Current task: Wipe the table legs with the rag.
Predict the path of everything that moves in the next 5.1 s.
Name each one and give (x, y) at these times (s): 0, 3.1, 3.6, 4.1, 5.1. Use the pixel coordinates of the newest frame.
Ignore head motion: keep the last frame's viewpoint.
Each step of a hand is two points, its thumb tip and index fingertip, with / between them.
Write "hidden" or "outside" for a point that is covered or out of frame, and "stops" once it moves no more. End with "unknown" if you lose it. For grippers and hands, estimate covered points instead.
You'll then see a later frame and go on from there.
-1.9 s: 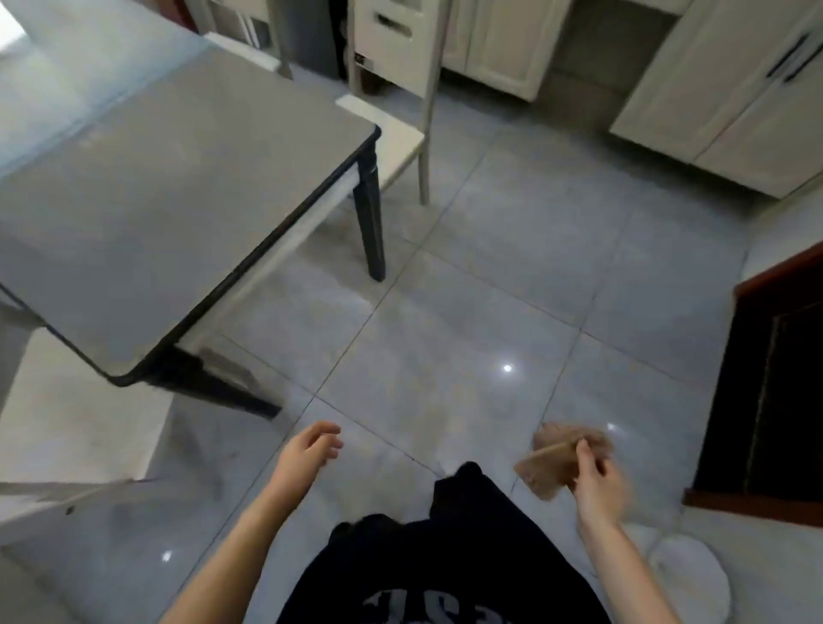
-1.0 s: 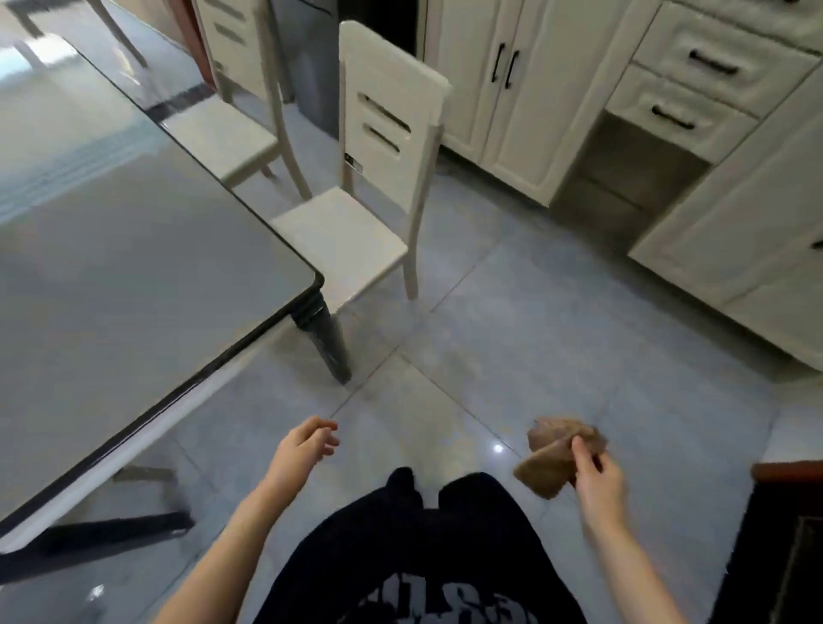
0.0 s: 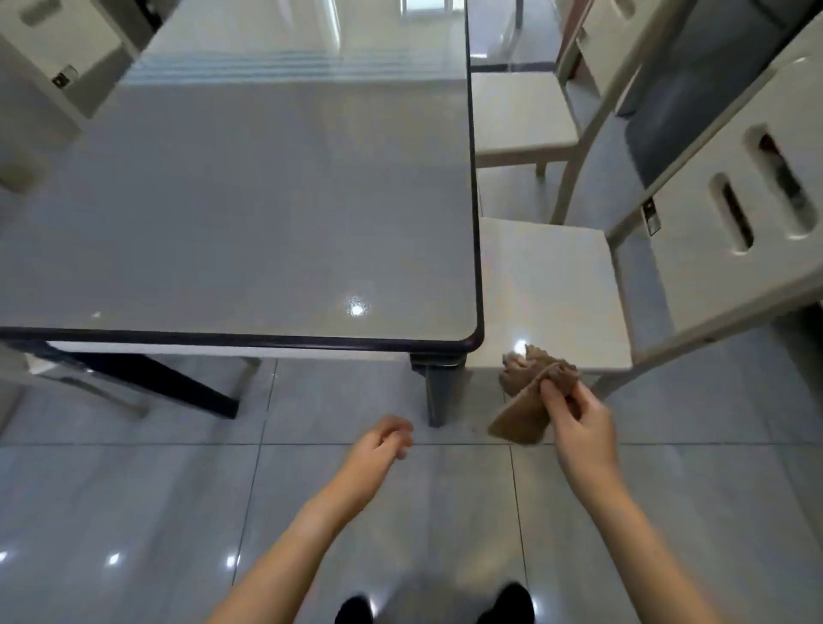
brown rag: (530, 394) (456, 367) (451, 374) (449, 369) (441, 393)
left hand: (401, 436)/(414, 437) (437, 316)/(446, 314) unknown
right hand: (544, 384)/(536, 370) (450, 365)/(463, 344) (445, 367)/(455, 354) (441, 368)/(459, 352) (433, 386)/(459, 372)

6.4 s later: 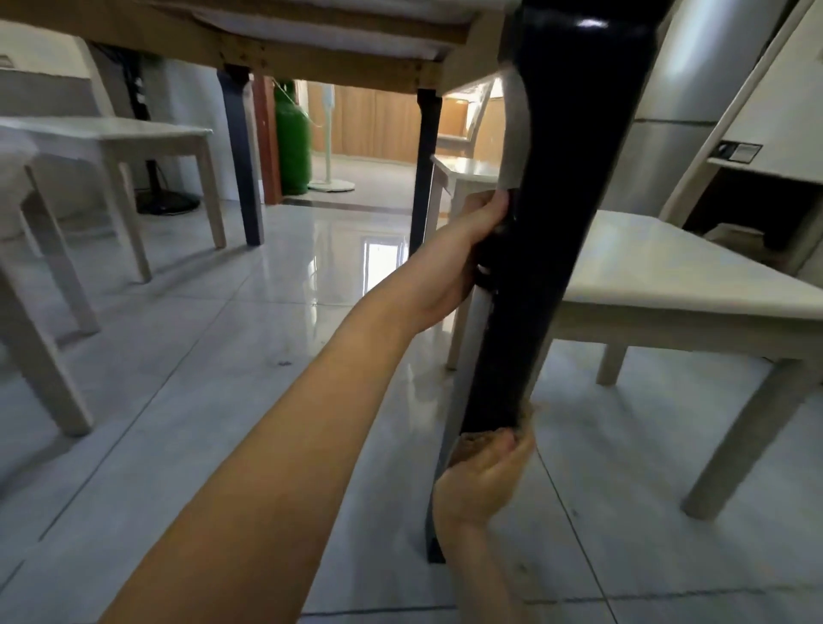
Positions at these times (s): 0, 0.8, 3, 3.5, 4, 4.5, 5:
brown rag: (486, 441) (461, 478) (457, 523) (457, 533) (456, 544) (543, 314) (470, 515)
left hand: (501, 194)/(524, 208) (491, 198)/(528, 212) (486, 207)/(519, 227) unknown
right hand: (515, 433)/(520, 407) (483, 460)/(503, 443) (436, 514)/(471, 487) unknown

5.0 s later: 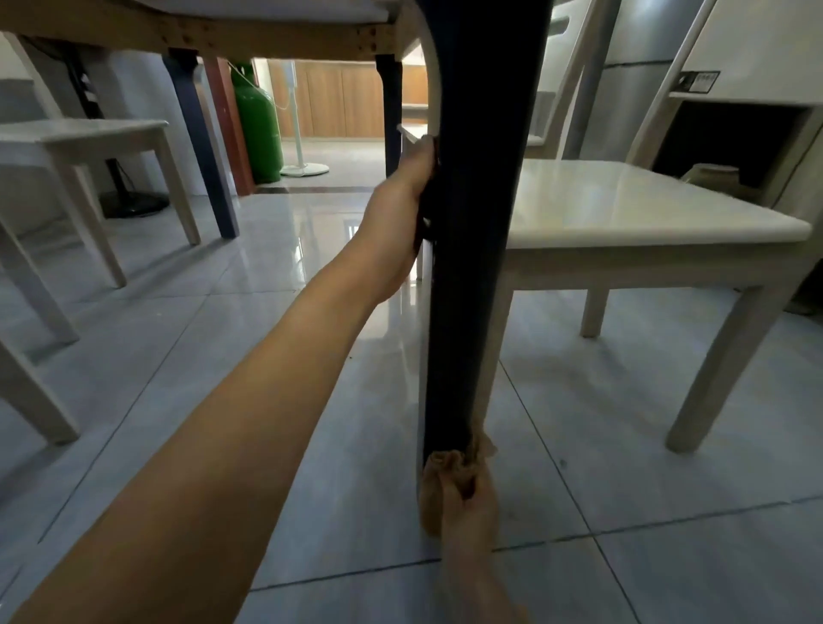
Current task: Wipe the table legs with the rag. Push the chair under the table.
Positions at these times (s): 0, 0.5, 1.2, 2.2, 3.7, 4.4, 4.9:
brown rag: (450, 476) (473, 517) hidden outside outside stops
left hand: (434, 144)/(461, 153) (416, 322)/(427, 318) unknown
right hand: (441, 473)/(452, 450) (483, 492)/(487, 487) unknown

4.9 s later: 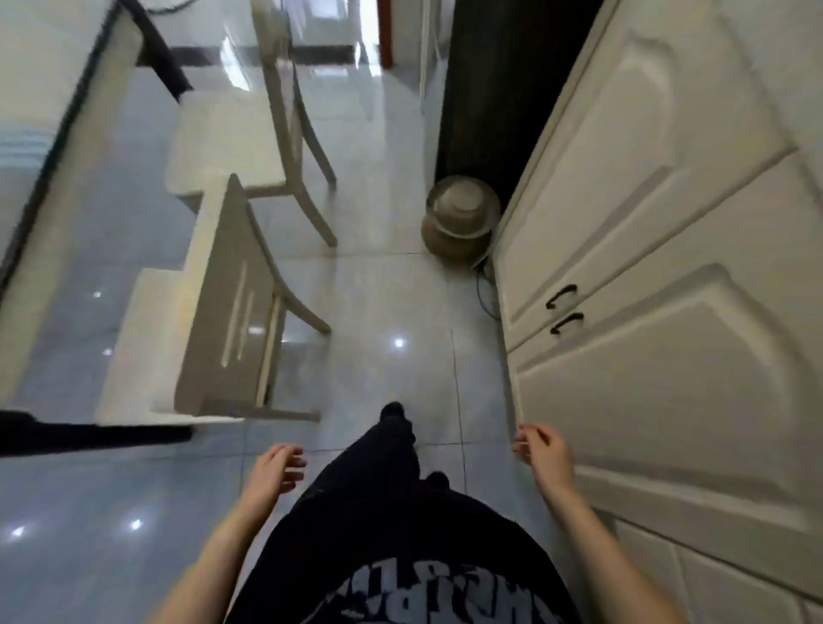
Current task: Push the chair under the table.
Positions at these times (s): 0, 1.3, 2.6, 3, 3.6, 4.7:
white wooden chair: (212, 341) (220, 342) (115, 353) (100, 361) (75, 401) (75, 401)
left hand: (291, 451)/(304, 458) (138, 314)/(161, 341) outside outside (212, 273)/(215, 262) (219, 119)/(227, 119)
right hand: (528, 434)/(518, 434) (177, 213)/(212, 204) outside outside (336, 184)/(332, 190) (366, 64)/(357, 63)

